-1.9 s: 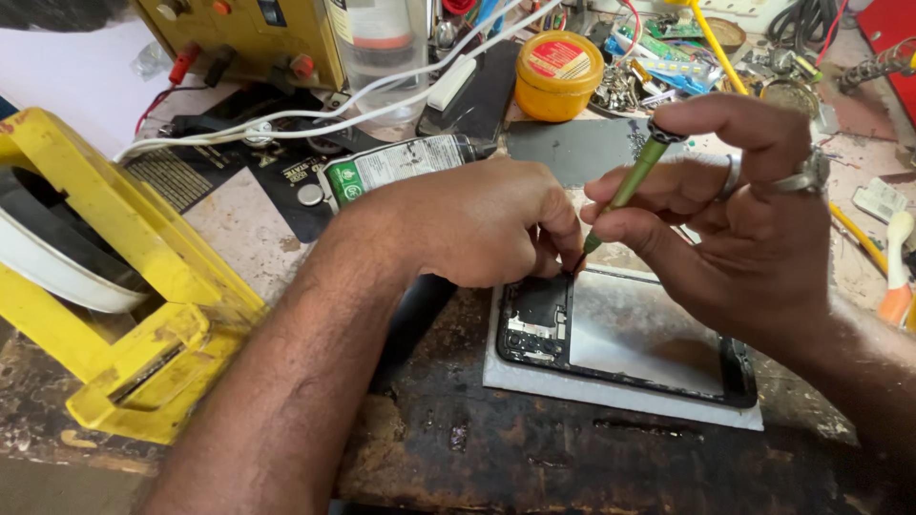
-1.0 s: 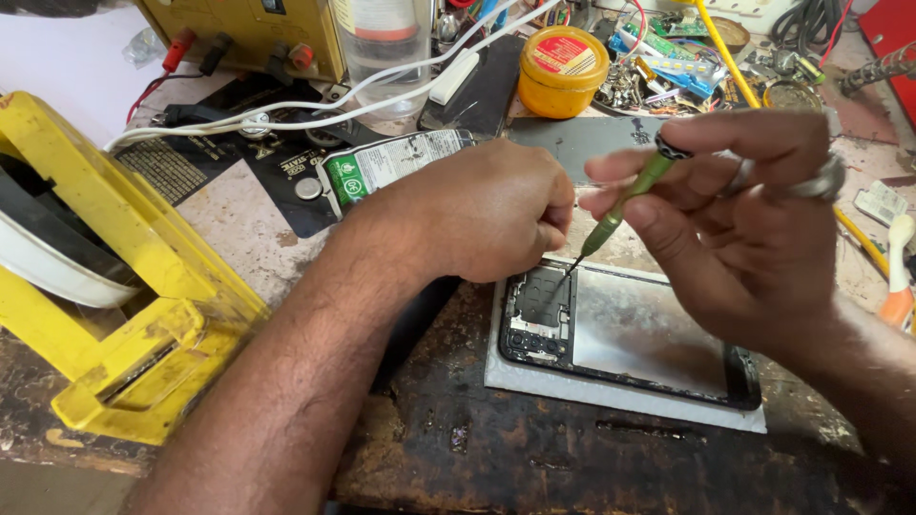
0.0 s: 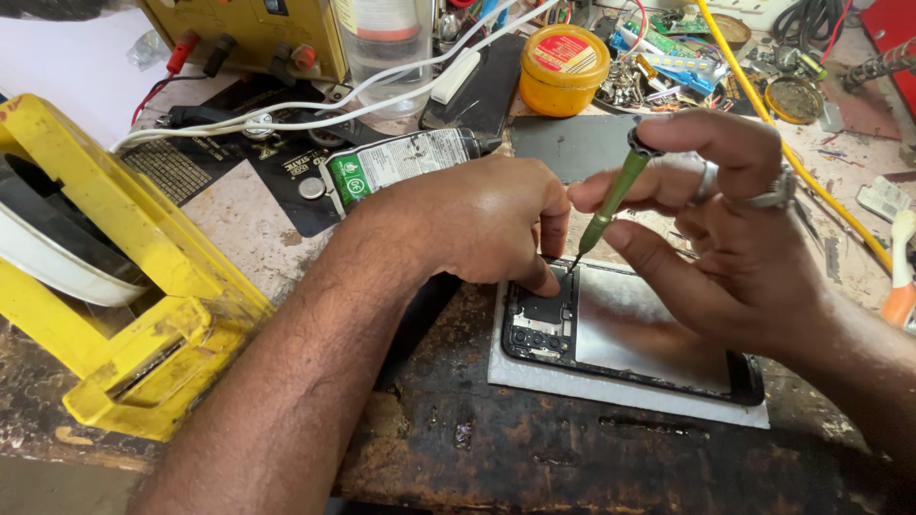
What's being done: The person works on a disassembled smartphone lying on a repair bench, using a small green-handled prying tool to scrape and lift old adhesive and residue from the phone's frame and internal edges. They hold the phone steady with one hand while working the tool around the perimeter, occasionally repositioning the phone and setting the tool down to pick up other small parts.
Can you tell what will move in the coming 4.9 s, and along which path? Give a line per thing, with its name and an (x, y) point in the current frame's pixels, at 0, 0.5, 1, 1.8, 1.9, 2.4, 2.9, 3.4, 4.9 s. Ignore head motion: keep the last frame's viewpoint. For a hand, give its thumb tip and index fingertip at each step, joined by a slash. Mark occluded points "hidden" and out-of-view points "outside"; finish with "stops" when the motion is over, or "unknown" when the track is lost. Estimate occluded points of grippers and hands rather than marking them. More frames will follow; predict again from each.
green precision screwdriver: (608, 205) (622, 208) (617, 216) (617, 219) (612, 215) (607, 208) (604, 211) (599, 216) (659, 154)
left hand: (554, 298)/(538, 260) (545, 296)/(539, 260) (542, 296)/(536, 260) (540, 296)/(533, 258) (542, 296)/(535, 259) (540, 297)/(534, 261) (537, 297)/(531, 261) (536, 295)/(530, 262) (526, 390)/(519, 253)
right hand: (616, 241)/(654, 137) (603, 241)/(674, 138) (608, 244)/(678, 149) (593, 255)/(665, 155) (602, 249)/(664, 155) (596, 248)/(657, 155) (596, 249)/(650, 164) (595, 255)/(654, 175) (647, 184)/(707, 93)

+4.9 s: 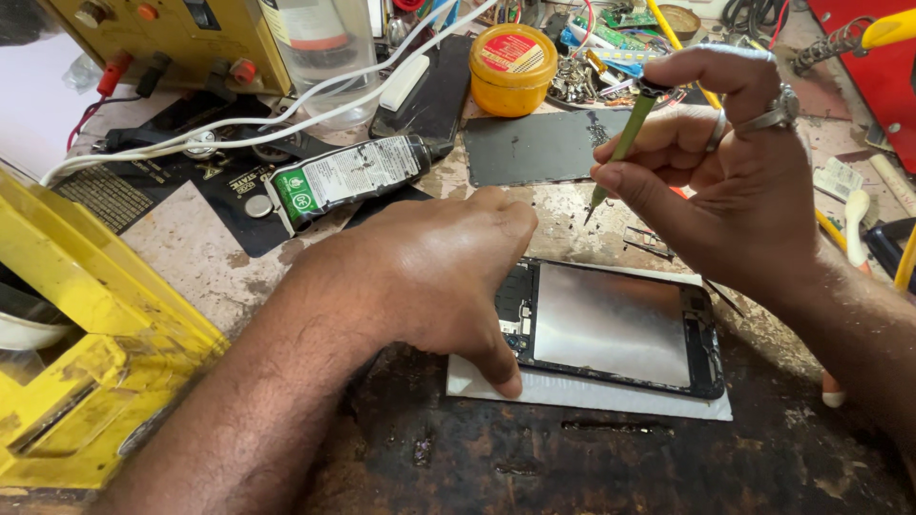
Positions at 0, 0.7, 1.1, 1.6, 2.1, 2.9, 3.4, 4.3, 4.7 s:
green precision screwdriver: (621, 147) (623, 150) (644, 141) (620, 145) (616, 146) (670, 119) (651, 204) (646, 130) (687, 116)
left hand: (504, 394)/(491, 256) (504, 391)/(489, 256) (516, 381)/(506, 251) (546, 379)/(493, 267) (521, 212)/(517, 205) (560, 184)/(546, 192) (554, 161)/(520, 177) (567, 159)/(561, 163) (603, 138)/(615, 155)
right hand: (613, 178)/(662, 84) (618, 174)/(659, 79) (629, 170)/(696, 60) (608, 178)/(660, 85) (604, 174)/(658, 80) (670, 139)/(678, 100) (631, 233)/(640, 204) (615, 160)/(611, 169) (642, 143)/(631, 147)

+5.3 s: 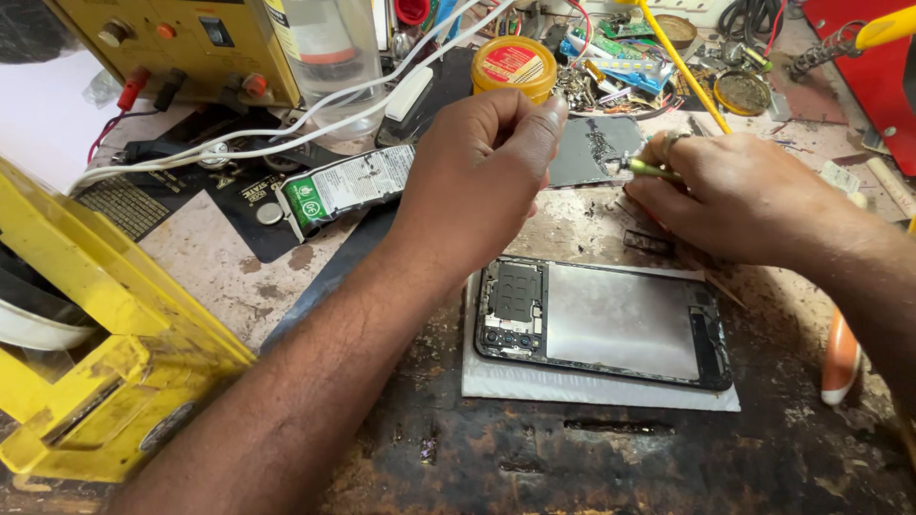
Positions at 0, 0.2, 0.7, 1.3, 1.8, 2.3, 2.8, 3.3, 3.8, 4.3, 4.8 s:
green precision screwdriver: (653, 172) (646, 181) (598, 225) (568, 191) (607, 229) (622, 151) (653, 118) (673, 132) (777, 65) stops
left hand: (556, 104)/(546, 163) (559, 103)/(545, 160) (513, 58)/(514, 117) (511, 44)/(507, 105) (519, 62)/(510, 96) (553, 156)/(549, 156) (583, 136)/(599, 156) (588, 137)/(592, 146) (603, 150)/(610, 182) stops
right hand: (631, 194)/(650, 174) (621, 207)/(633, 191) (594, 237)/(600, 211) (551, 207)/(551, 197) (588, 260)/(585, 236) (603, 174)/(591, 179) (633, 143)/(614, 153) (616, 148)/(615, 133) (805, 64)/(779, 53) (758, 78)/(765, 69) (773, 71)/(775, 60)

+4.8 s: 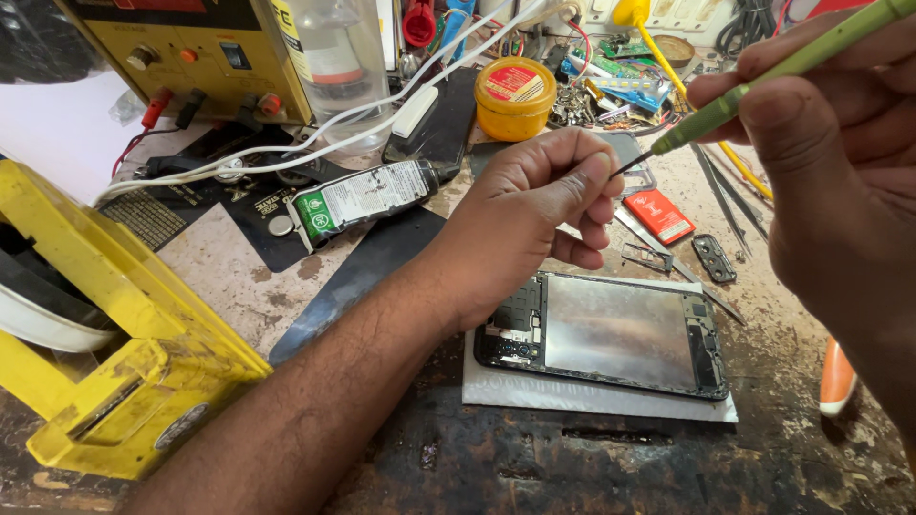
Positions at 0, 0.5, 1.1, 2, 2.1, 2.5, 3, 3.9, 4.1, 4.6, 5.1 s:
green precision screwdriver: (766, 86) (764, 87) (667, 150) (605, 220) (605, 223) (604, 231) (618, 248) (601, 250) (593, 245) (578, 248) (597, 245)
left hand: (606, 162)/(614, 191) (605, 166)/(614, 200) (584, 260)/(583, 260) (534, 294)/(553, 306) (533, 295)/(553, 307) (541, 298)/(558, 307) (531, 294)/(520, 255) (539, 318)/(524, 255) (538, 319)/(521, 255) stops
right hand: (765, 91)/(769, 80) (759, 89)/(753, 79) (661, 162)/(717, 89) (611, 248)/(660, 146) (614, 251)/(663, 152) (614, 261)/(658, 165) (637, 238)/(675, 174) (595, 288)/(637, 187) (592, 286)/(641, 190) (596, 274)/(624, 214) (596, 261)/(654, 178)

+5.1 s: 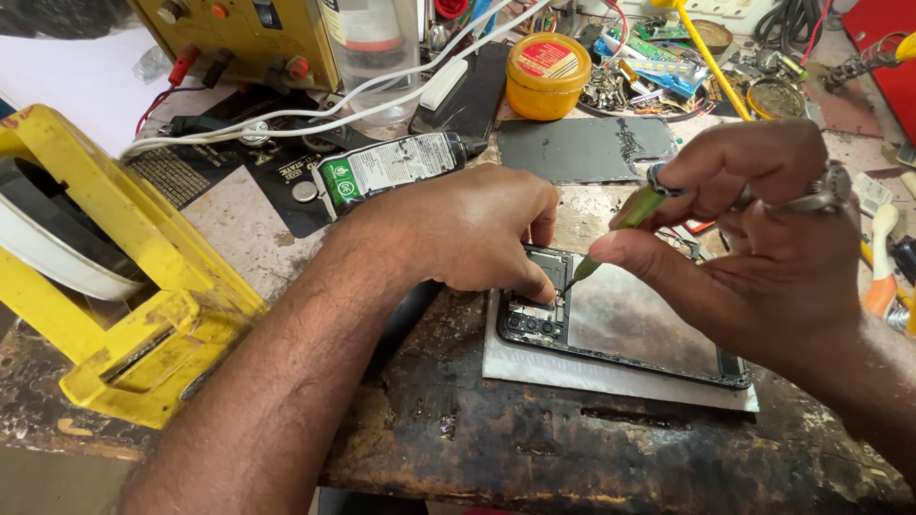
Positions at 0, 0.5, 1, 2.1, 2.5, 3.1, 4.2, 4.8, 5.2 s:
green precision screwdriver: (618, 232) (607, 222) (590, 229) (684, 109) (652, 112) (631, 114) (618, 123) (617, 124) (694, 77)
left hand: (546, 302)/(531, 241) (551, 305)/(537, 240) (557, 305)/(541, 236) (524, 266)/(531, 275) (536, 282)/(526, 284) (503, 272)/(498, 262) (483, 274)/(490, 264) (480, 259)/(492, 257) (493, 268)/(496, 260)
right hand: (616, 248)/(683, 165) (598, 256)/(645, 147) (590, 278)/(627, 162) (669, 140)/(721, 53) (632, 137)/(700, 39) (612, 138)/(660, 34) (602, 144)/(634, 48) (600, 145)/(631, 51) (674, 119)/(700, 108)

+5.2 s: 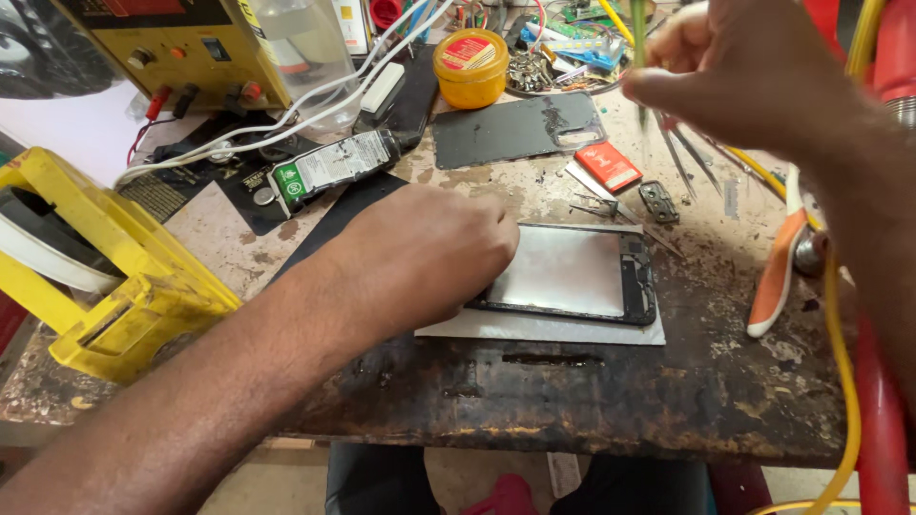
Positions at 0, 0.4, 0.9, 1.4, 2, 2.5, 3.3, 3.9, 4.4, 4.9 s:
green precision screwdriver: (640, 50) (685, 127) (715, 123) hidden hidden (718, 137) stops
disassembled smartphone: (547, 272) (547, 272) (547, 272) (547, 272) (558, 274) (561, 272) (580, 273) (593, 257) stops
metal tweezers: (684, 153) (684, 153) (684, 153) (674, 133) (642, 154) (580, 275) (561, 272) (559, 333) (546, 346) (540, 339)
left hand: (468, 254)/(472, 247) (464, 249)/(464, 241) (447, 199)/(429, 209) (475, 208)/(468, 190) (518, 344)/(527, 225) (520, 352)/(530, 233) (527, 347)/(534, 233) (547, 323)/(550, 221) (556, 313)/(561, 212) (555, 319)/(556, 227)
right hand: (633, 93)/(659, 79) (686, 140)/(660, 74) (715, 144)/(687, 108) (691, 176)/(734, 162) (632, 207)/(636, 186) (606, 309)/(589, 284) (603, 295)/(594, 274) (623, 306)/(603, 288) (649, 321)/(602, 282) (620, 304)/(608, 285)

